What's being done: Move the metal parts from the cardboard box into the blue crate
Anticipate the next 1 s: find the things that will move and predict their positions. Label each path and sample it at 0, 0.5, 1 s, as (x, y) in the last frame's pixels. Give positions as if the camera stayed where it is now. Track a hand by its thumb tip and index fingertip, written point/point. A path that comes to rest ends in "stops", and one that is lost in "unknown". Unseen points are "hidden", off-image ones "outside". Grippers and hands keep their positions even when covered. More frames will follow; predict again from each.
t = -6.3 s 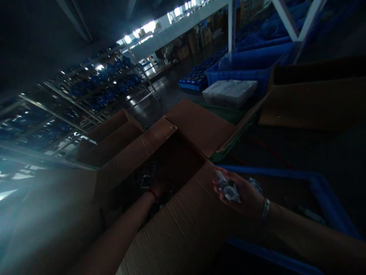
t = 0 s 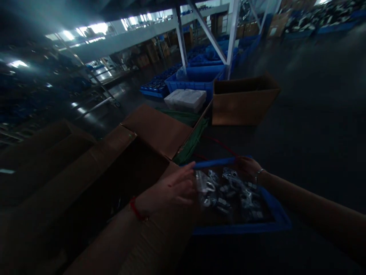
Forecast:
clear bag of metal parts: hidden (122, 210) (127, 200)
left hand: (187, 179)/(190, 165) (127, 212)/(126, 199) (128, 191)/(132, 181)
right hand: (236, 160)/(236, 158) (232, 162)/(226, 163) unknown

